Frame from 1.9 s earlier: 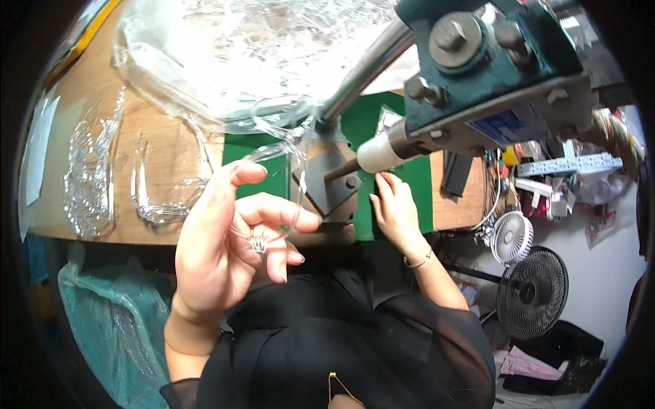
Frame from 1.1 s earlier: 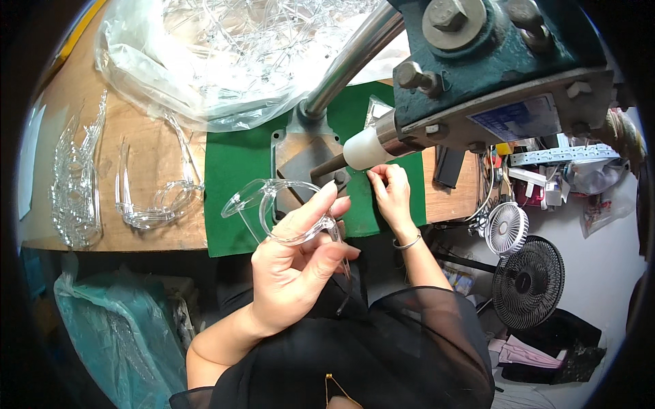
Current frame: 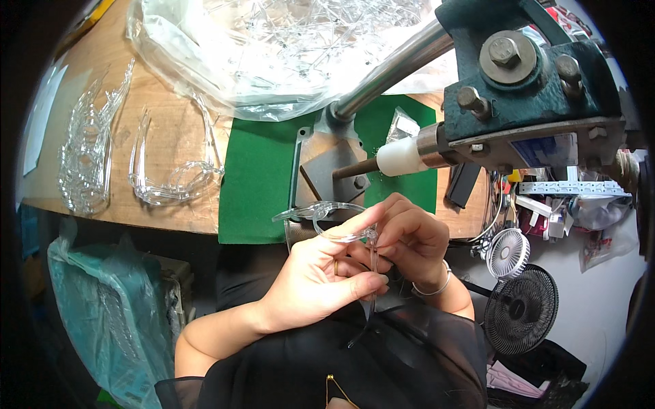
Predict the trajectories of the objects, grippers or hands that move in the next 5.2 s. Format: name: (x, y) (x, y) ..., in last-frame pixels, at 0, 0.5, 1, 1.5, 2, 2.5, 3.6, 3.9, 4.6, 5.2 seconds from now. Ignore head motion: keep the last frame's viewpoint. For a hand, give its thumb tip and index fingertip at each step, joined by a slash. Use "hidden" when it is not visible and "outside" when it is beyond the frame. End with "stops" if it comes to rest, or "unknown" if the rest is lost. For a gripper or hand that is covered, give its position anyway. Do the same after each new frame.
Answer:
clear plastic eyeglass frame: (325, 217) (330, 220) (359, 149) (367, 147) (308, 141) (319, 200) (327, 251) (321, 251) (329, 257) (387, 171)
cloth-wrapped press lever: (628, 169) (628, 169) hidden (615, 246) (628, 172) (628, 172) (628, 172) (628, 172) (628, 172) (616, 255)
left hand: (379, 284)/(372, 208) (377, 288)/(373, 209) (424, 196)/(385, 121) (428, 188)/(386, 122) (323, 198)/(329, 179) (328, 196)/(339, 192) (370, 276)/(365, 207) (370, 274)/(362, 205) (375, 280)/(368, 209) (432, 187)/(413, 131)

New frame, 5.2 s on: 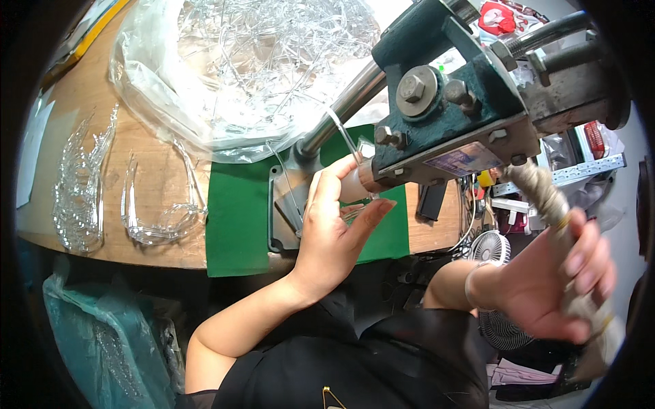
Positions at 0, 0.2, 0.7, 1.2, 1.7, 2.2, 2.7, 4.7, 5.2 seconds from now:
clear plastic eyeglass frame: (343, 199) (334, 202) (336, 216) (176, 209) hidden hidden hidden hidden hidden
clear plastic eyeglass frame: hidden hidden hidden hidden hidden (202, 150) (260, 209) (297, 202) (313, 183)
cloth-wrapped press lever: (563, 230) (534, 237) (580, 154) (580, 154) (580, 154) (580, 154) (580, 154) (580, 154) (551, 232)
left hand: (384, 207)/(361, 161) (378, 204)/(353, 158) (364, 221)/(333, 168) (193, 204)/(181, 195) (220, 132)/(221, 123) (187, 102)/(218, 108) (306, 250)/(296, 204) (366, 252)/(332, 175) (383, 207)/(345, 153)
right hand: (577, 343)/(596, 290) (527, 388)/(543, 332) (582, 264)/(596, 182) (430, 209)/(435, 184) (402, 222)/(400, 218) (355, 220)/(355, 216) (353, 204)/(355, 202) (491, 202)/(477, 191) (542, 368)/(566, 324)

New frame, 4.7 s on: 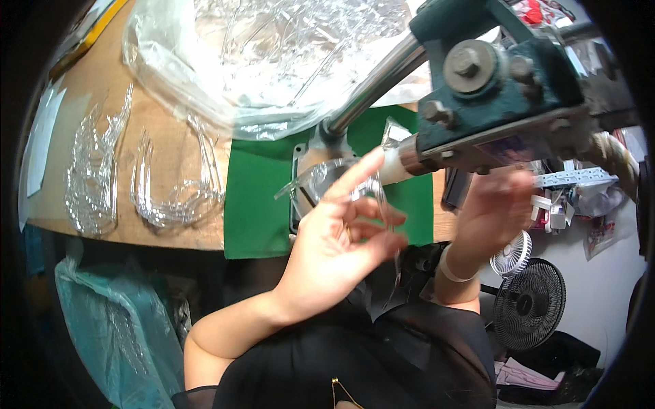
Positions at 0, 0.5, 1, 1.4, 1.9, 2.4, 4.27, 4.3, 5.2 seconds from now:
clear plastic eyeglass frame: (330, 182) (347, 163) (321, 164) (296, 157) (315, 198) (312, 204) (373, 187) (371, 191) (227, 227)
cloth-wrapped press lever: (619, 162) (589, 238) (619, 178) (615, 157) (615, 157) (615, 157) (588, 238) (584, 244) (613, 165)
left hand: (399, 240)/(367, 155) (420, 193)/(381, 133) (395, 226)/(374, 150) (344, 221)/(322, 171) (304, 195)/(308, 193) (331, 208)/(321, 164) (414, 193)/(395, 138) (416, 193)/(397, 137) (254, 228)/(231, 202)
right hand: (529, 199)/(516, 185) (558, 378)/(587, 336) unknown

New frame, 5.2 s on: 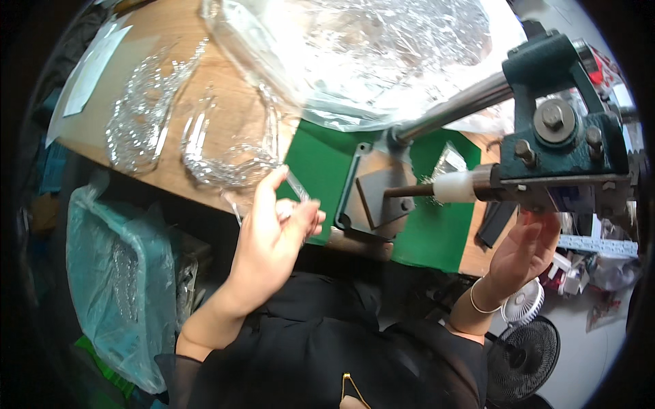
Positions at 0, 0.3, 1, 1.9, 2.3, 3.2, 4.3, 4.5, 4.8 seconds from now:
clear plastic eyeglass frame: hidden hidden hidden hidden hidden (292, 176) (367, 215) (372, 219) (378, 223)
small stack of clear eyeglass frames: (227, 158) (217, 160) (191, 53) hidden hidden hidden hidden hidden hidden
left hand: (310, 207)/(290, 177) (281, 174)/(272, 149) (191, 42)/(197, 42) (151, 125)/(156, 109) (306, 29)/(297, 25) (271, 195)/(268, 203) (407, 282)/(412, 222) (408, 284)/(415, 227) (412, 289)/(420, 230)
right hand: (535, 231)/(544, 205) (504, 217)/(505, 205) (469, 213)/(466, 209) (449, 213)/(446, 209) (440, 220)/(437, 213) (440, 208)/(445, 201) (405, 257)/(417, 249) (408, 260)/(418, 253) (411, 265)/(422, 258)

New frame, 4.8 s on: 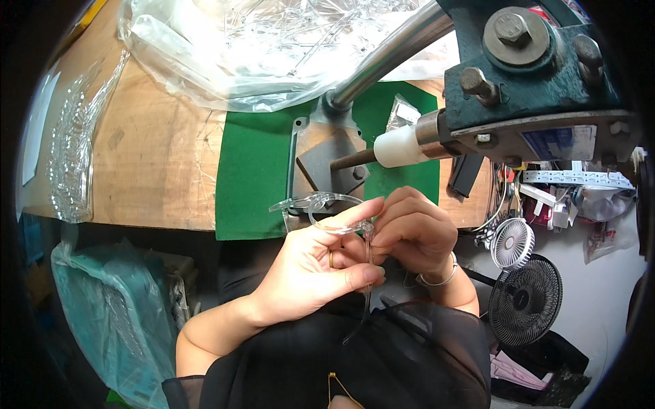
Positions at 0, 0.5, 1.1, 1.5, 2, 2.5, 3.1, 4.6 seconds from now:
clear plastic eyeglass frame: (321, 208) (319, 208) (320, 207) (321, 208) (322, 210) (347, 137) (334, 131) (321, 224)
left hand: (375, 275)/(373, 204) (375, 278)/(371, 203) (378, 282)/(377, 203) (377, 280)/(376, 203) (378, 281)/(372, 201) (423, 183)/(381, 105) (423, 186)/(385, 110) (356, 233)/(342, 174)

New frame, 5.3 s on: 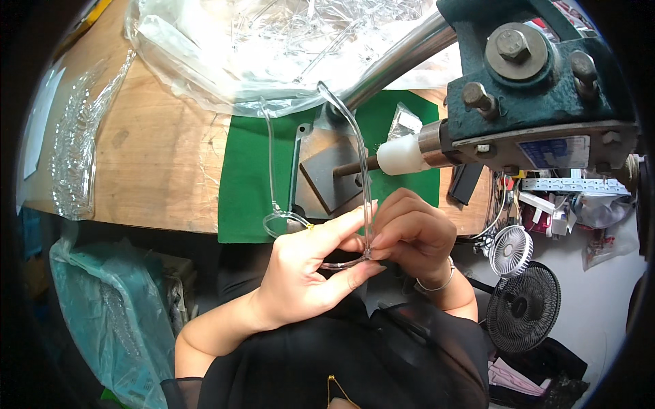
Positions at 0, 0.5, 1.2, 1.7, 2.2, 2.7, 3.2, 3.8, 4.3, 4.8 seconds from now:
clear plastic eyeglass frame: (317, 245) (316, 247) (329, 254) (323, 255) (387, 182) (388, 174) (241, 180) (157, 179) stops
clear plastic eyeglass frame: hidden hidden hidden hidden hidden hidden hidden hidden (206, 113) (221, 124)
cloth-wrapped press lever: (632, 172) (632, 172) (632, 172) (632, 172) (623, 212) (605, 257) (636, 180) stops
left hand: (370, 271)/(368, 203) (372, 274)/(372, 207) (379, 277)/(374, 209) (376, 278)/(373, 205) (419, 187)/(401, 123) (425, 184)/(407, 122) (279, 176)/(276, 158) (286, 88)/(288, 74) (172, 101)/(200, 37) (174, 174)/(193, 190)

